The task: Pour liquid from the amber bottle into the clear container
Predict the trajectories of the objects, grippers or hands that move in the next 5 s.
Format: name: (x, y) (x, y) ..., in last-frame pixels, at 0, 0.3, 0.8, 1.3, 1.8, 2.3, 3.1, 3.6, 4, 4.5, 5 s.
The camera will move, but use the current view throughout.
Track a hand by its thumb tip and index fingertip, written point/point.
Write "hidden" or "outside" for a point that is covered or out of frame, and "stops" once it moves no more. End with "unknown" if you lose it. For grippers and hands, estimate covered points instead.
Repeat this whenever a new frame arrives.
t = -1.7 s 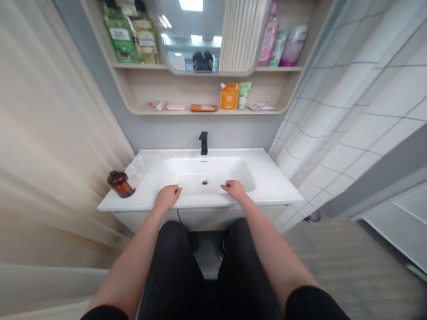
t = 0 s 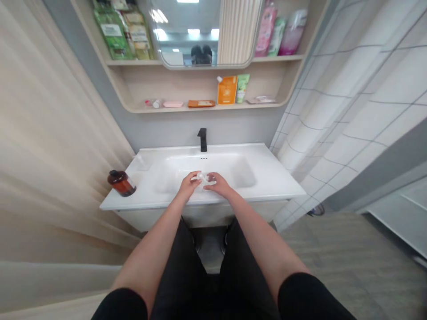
amber bottle: (122, 184) (122, 184) (122, 184) (122, 184) (122, 184) (122, 184) (122, 184) (122, 184) (121, 183) (162, 176) (204, 183)
black bottle cap: (113, 173) (113, 173) (113, 173) (113, 173) (113, 173) (113, 173) (113, 173) (113, 173) (113, 172) (156, 165) (203, 173)
clear square dispenser bottle: (206, 180) (207, 182) (207, 182) (208, 183) (208, 182) (208, 183) (207, 183) (252, 176) (276, 177) stops
white pump top: (199, 176) (201, 178) (200, 179) (200, 179) (200, 177) (192, 174) (134, 194) stops
left hand: (203, 179)/(202, 173) (203, 180)/(201, 174) (205, 184)/(198, 173) (205, 184)/(197, 167) (206, 184)/(199, 168) (196, 175)/(194, 170) (139, 195)/(131, 197) (127, 189)/(108, 188) (133, 178)/(120, 178) (170, 174)/(158, 165) (208, 178)/(206, 169)
right hand: (203, 189)/(206, 176) (203, 190)/(206, 180) (202, 192)/(204, 182) (202, 193)/(204, 182) (203, 193)/(204, 181) (203, 193)/(204, 182) (204, 191)/(207, 182) (240, 175)/(252, 172) (267, 177)/(283, 175) (217, 183)/(217, 176) (199, 192)/(201, 177)

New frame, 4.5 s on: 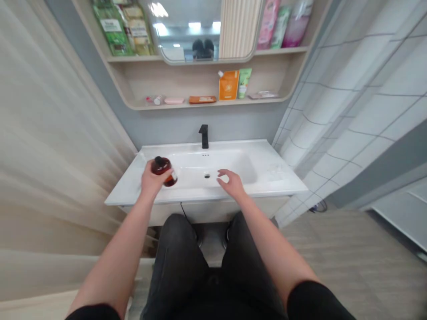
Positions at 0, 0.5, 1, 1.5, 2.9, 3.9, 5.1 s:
amber bottle: (164, 172) (205, 179) (207, 180) (207, 180) (206, 180) (200, 177) (182, 175)
black bottle cap: (158, 161) (204, 168) (205, 167) (205, 167) (146, 191) stops
left hand: (172, 170)/(160, 162) (209, 174)/(207, 165) (212, 172)/(206, 166) (213, 175)/(205, 163) (150, 191)/(148, 193) (208, 182)/(201, 174) (190, 179)/(184, 172)
right hand: (218, 179)/(218, 172) (201, 188)/(202, 173) (201, 189)/(201, 172) (202, 189)/(201, 172) (201, 189)/(202, 173) (199, 192)/(205, 165) (268, 171)/(285, 165)

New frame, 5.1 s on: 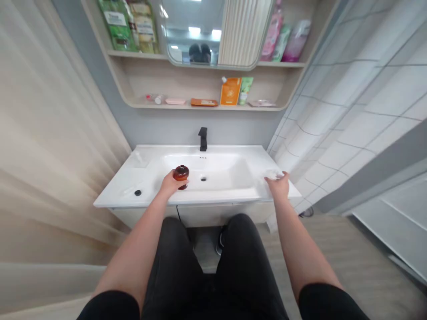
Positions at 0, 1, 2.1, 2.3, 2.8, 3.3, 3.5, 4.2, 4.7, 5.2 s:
clear square dispenser bottle: (272, 176) (202, 179) stops
left hand: (188, 181)/(182, 174) (190, 184)/(185, 173) (189, 183)/(188, 172) stops
right hand: (265, 176)/(281, 171) (201, 186)/(201, 173) stops

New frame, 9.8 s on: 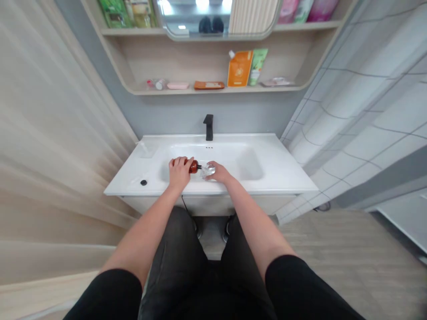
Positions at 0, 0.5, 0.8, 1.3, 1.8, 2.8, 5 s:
amber bottle: (188, 166) (188, 166) (188, 166) (188, 165) (189, 166) (189, 166) (125, 163)
left hand: (188, 169)/(194, 158) (188, 169)/(194, 158) (189, 169)/(194, 159) (188, 169)/(194, 158) (189, 169)/(195, 158) (189, 169)/(195, 158) (136, 179)/(132, 175)

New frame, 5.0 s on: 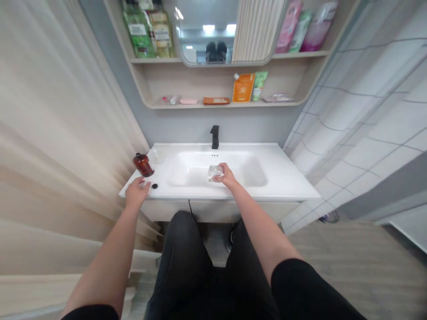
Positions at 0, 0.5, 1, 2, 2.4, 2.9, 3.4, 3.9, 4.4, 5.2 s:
clear square dispenser bottle: (216, 172) (215, 172) (220, 195) (222, 211) (222, 212) (225, 213) (225, 215) (227, 211) stops
white pump top: (143, 184) (166, 185) (207, 186) (219, 206) (222, 208) (227, 211) (228, 213) (228, 209) (227, 204) (224, 200)
right hand: (214, 177)/(218, 168) (212, 178)/(218, 167) (215, 204)/(223, 188) (216, 222)/(222, 198) (217, 224)/(221, 197) (222, 224)/(224, 197) (223, 227)/(224, 197) (225, 224)/(226, 196) (225, 224)/(225, 195) (223, 221)/(224, 195)

